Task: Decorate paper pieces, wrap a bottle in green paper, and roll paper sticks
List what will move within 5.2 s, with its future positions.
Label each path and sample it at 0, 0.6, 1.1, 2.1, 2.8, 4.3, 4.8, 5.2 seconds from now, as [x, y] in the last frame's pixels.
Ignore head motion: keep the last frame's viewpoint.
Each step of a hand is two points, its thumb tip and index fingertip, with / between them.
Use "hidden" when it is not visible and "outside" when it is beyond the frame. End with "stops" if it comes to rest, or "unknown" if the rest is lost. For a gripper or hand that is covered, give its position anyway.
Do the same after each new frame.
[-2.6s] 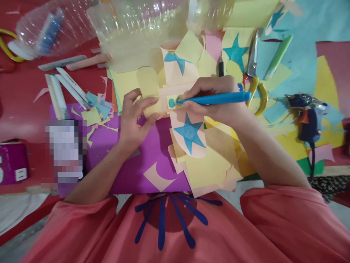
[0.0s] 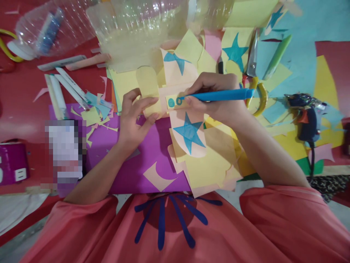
right hand: [184, 99]/[189, 103] [183, 104]/[189, 107] [185, 100]/[192, 105] [184, 102]/[190, 105] [184, 102]/[189, 106] [188, 100]/[193, 104] [183, 107]/[189, 108] [186, 105]/[195, 107]

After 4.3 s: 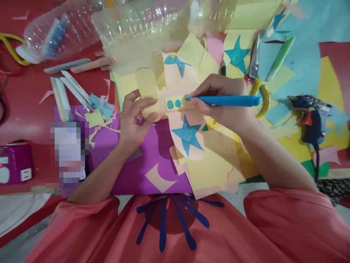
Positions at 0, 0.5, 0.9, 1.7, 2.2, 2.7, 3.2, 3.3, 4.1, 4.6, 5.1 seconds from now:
right hand: [190, 102]/[195, 106] [185, 109]/[191, 110] [189, 107]/[197, 109] [189, 102]/[195, 106] [188, 106]/[193, 110] [192, 104]/[201, 107] [190, 101]/[198, 106] [188, 102]/[194, 107] [190, 102]/[201, 106] [188, 105]/[197, 107] [190, 101]/[199, 105]

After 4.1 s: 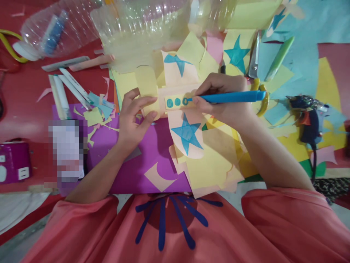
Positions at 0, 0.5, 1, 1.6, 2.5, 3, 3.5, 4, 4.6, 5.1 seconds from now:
blue marker pen: [227, 97] [224, 99] [227, 98] [226, 99] [237, 100] [232, 101] [233, 101] [234, 100] [239, 97] [234, 100]
right hand: [190, 101]/[200, 105] [187, 104]/[196, 106] [189, 100]/[198, 105] [190, 101]/[198, 107] [200, 102]/[205, 105] [194, 103]/[202, 105] [197, 105]/[200, 107] [198, 106]/[204, 109] [203, 100]/[206, 104] [200, 102]/[203, 105]

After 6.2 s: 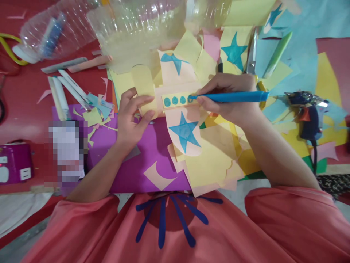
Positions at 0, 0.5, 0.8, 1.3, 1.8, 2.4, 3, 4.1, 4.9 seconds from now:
blue marker pen: [231, 97] [233, 95] [232, 96] [233, 96] [234, 97] [244, 89] [241, 91] [242, 92] [246, 88]
right hand: [197, 101]/[200, 104] [198, 98]/[203, 103] [195, 101]/[200, 105] [198, 101]/[202, 105] [195, 103]/[204, 107] [204, 95]/[212, 99] [203, 102]/[212, 104] [201, 100]/[210, 100] [199, 98]/[215, 98]

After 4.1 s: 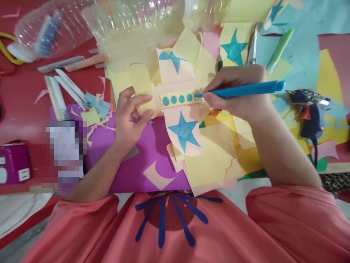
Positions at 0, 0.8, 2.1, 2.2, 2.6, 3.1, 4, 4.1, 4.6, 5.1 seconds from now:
blue marker pen: [242, 91] [246, 86] [243, 89] [243, 90] [246, 88] [243, 89] [318, 59] [261, 86] [228, 99] [217, 105]
plastic bottle airplane with decorated paper wings: [184, 98] [183, 98] [184, 98] [184, 98] [183, 98] [184, 97] [221, 91] [220, 91] [215, 85] [215, 83]
left hand: [152, 113]/[151, 98] [152, 115]/[150, 98] [152, 113]/[150, 97] [152, 114]/[149, 98] [152, 114]/[149, 97] [153, 115]/[149, 97] [183, 114]/[179, 83] [184, 116]/[178, 84] [183, 118]/[173, 85] [181, 117]/[173, 85]
right hand: [200, 99]/[209, 99] [198, 97]/[214, 97] [203, 98]/[210, 99] [203, 99]/[210, 100] [205, 97]/[213, 98] [203, 99]/[211, 102] [244, 60]/[243, 63] [208, 88]/[215, 87] [189, 101]/[196, 102] [185, 105]/[189, 105]

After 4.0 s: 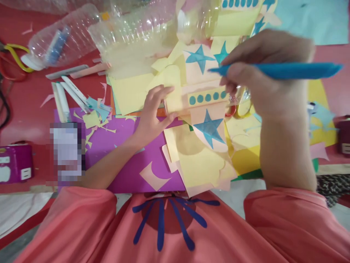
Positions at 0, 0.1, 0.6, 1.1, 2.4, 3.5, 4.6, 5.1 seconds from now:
blue marker pen: [279, 71] [238, 92] [214, 103] [206, 109] [195, 115] [208, 112] [206, 110] [202, 117]
plastic bottle airplane with decorated paper wings: [211, 96] [210, 96] [206, 91] [206, 89] [207, 90] [206, 89] [204, 85] [203, 85]
right hand: [222, 70]/[224, 72] [195, 94]/[202, 93] [180, 105]/[187, 106] [178, 109]/[182, 109] [175, 113]/[176, 114] [186, 106]/[190, 113] [184, 103]/[186, 109] [183, 111]/[184, 117]

